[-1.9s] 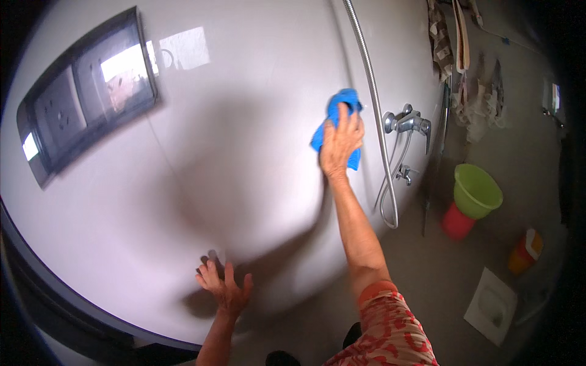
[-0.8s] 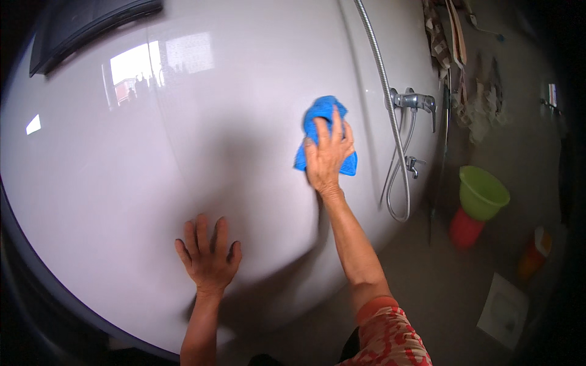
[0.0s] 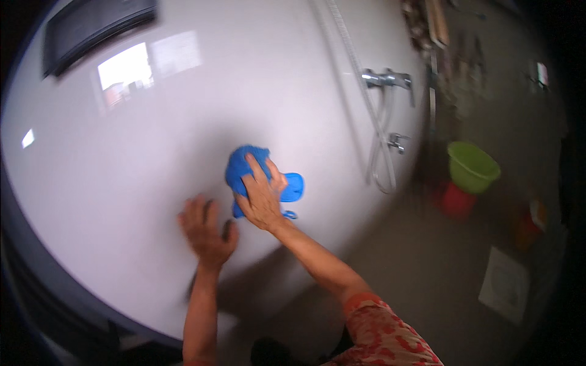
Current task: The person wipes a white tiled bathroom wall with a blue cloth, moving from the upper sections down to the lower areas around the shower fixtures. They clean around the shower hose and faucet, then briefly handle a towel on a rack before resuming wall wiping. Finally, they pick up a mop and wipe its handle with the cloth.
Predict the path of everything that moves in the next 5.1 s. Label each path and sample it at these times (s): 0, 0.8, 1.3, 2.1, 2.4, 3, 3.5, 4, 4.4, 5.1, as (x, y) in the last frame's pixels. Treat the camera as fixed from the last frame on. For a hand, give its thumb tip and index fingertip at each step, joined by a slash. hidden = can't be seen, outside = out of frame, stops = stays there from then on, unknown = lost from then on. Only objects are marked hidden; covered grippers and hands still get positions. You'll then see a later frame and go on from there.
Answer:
blue cleaning cloth: (256, 178) (242, 132) (187, 158) (243, 137) (229, 186) (340, 129) (297, 171) (305, 174) (347, 183) (251, 226)
left hand: (228, 222)/(212, 203) (218, 235)/(204, 222) (222, 238)/(202, 224) (219, 238)/(200, 226) (214, 240)/(196, 226) (210, 236)/(192, 225) (209, 232)/(193, 221) (206, 234)/(191, 223) (204, 234)/(190, 223) (215, 234)/(205, 220)
right hand: (242, 194)/(241, 178) (230, 149)/(225, 126) (186, 184)/(174, 176) (226, 149)/(228, 123) (222, 209)/(214, 199) (329, 126)/(343, 111) (276, 181)/(286, 162) (289, 186)/(292, 172) (339, 176)/(355, 169) (240, 244)/(238, 240)

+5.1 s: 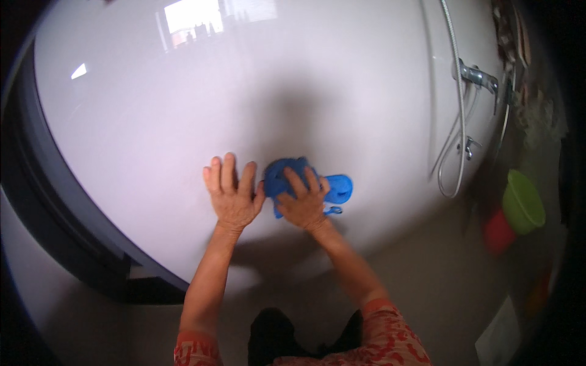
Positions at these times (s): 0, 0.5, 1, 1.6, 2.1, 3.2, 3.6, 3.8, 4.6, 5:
blue cleaning cloth: (299, 185) (276, 123) (264, 156) (258, 87) (246, 131) (230, 147) (226, 150) (234, 156) (158, 101) (173, 133)
left hand: (257, 182)/(251, 164) (185, 217)/(156, 205) (215, 208)/(193, 186) (217, 207)/(166, 190) (235, 187)/(205, 181) unknown
right hand: (281, 200)/(281, 195) (257, 139)/(248, 131) (254, 180)/(248, 178) (235, 103)/(229, 93) (238, 149)/(224, 147) (331, 85)/(328, 65) (309, 28)/(306, 8) (303, 10)/outside (278, 36)/(278, 15) (253, 17)/outside

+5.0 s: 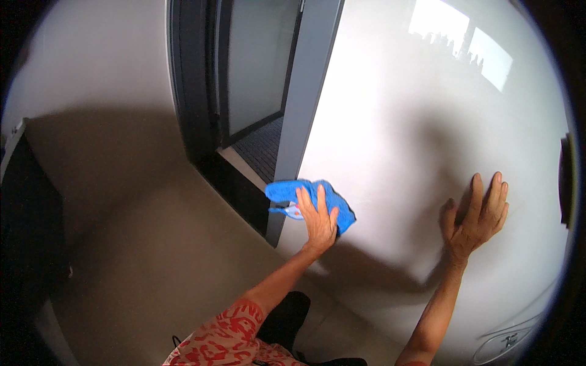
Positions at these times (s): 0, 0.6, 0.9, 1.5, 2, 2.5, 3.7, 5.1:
blue cleaning cloth: (311, 203) (324, 205) (330, 207) (319, 208) (252, 116) (265, 96) hidden (206, 3)
left hand: (336, 208)/(321, 187) (356, 209)/(339, 184) (355, 211)/(345, 194) (326, 221)/(339, 217) (269, 134)/(268, 117) (286, 108)/(283, 88) unknown
right hand: (459, 197)/(479, 175) (413, 248)/(427, 232) (405, 253)/(420, 244) (349, 176)/(356, 162) (288, 147)/(289, 135) (341, 95)/(348, 77) unknown

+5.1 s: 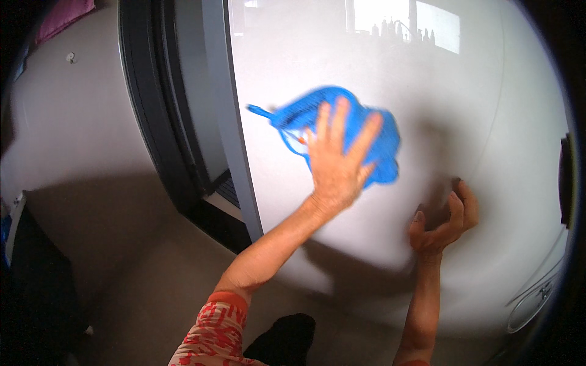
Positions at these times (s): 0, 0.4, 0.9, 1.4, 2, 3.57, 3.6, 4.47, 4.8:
blue cleaning cloth: (341, 135) (360, 185) (325, 82) (379, 16) (517, 114) (370, 137) (377, 139) (373, 154) (416, 142)
left hand: (368, 161)/(377, 121) (364, 207)/(386, 199) (348, 97)/(343, 56) (413, 31)/outside (520, 147)/(546, 133) (390, 168)/(408, 124) (392, 171)/(413, 127) (326, 152)/(336, 128) (342, 153)/(332, 114)
right hand: (424, 210)/(454, 192) (407, 219)/(436, 207) (462, 193)/(487, 175) (514, 180)/(530, 165) (542, 167)/(556, 152) (492, 195)/(517, 181) (488, 195)/(514, 181) (346, 178)/(355, 150) (405, 149)/(409, 124)

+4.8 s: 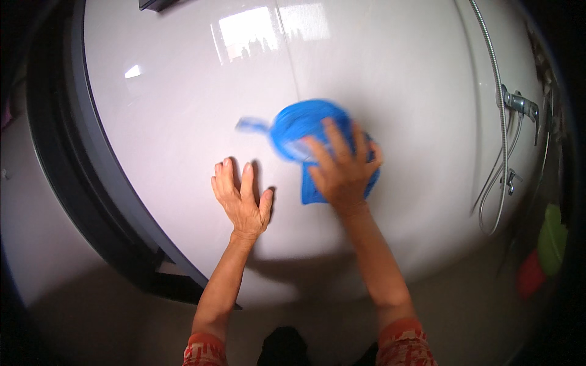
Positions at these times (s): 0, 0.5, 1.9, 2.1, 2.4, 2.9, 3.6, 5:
blue cleaning cloth: (322, 148) (290, 145) (394, 165) (431, 158) (457, 177) (429, 190) (394, 214) (442, 217)
left hand: (269, 190)/(246, 164) (259, 185)/(238, 163) (293, 206)/(275, 184) (288, 205)/(271, 184) unknown
right hand: (315, 158)/(311, 139) (277, 151)/(269, 129) (361, 171)/(379, 157) (416, 150)/(426, 145) (454, 164)/(467, 162) (431, 187)/(429, 180) (380, 214)/(389, 203) (440, 211)/(448, 205)

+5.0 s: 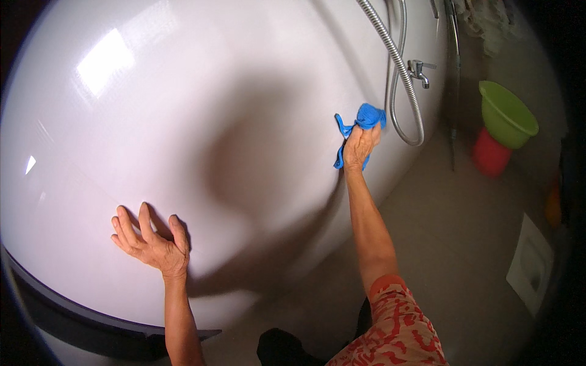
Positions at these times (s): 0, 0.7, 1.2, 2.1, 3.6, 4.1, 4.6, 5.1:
blue cleaning cloth: (361, 131) (255, 210) (337, 201) (363, 156) (299, 231) (288, 250) (342, 208) (256, 258)
left hand: (170, 215)/(143, 204) (190, 262)/(165, 254) (190, 271)/(167, 259) (298, 288)/(279, 285) (262, 306)/(250, 298) (273, 314)/(261, 308) (273, 312)/(261, 306) (267, 316)/(256, 310)
right hand: (356, 126)/(362, 115) (244, 222)/(242, 219) (335, 198)/(343, 189) (358, 156)/(364, 142) (283, 237)/(311, 226) (278, 259)/(279, 248) (332, 208)/(334, 201) (245, 274)/(243, 272)

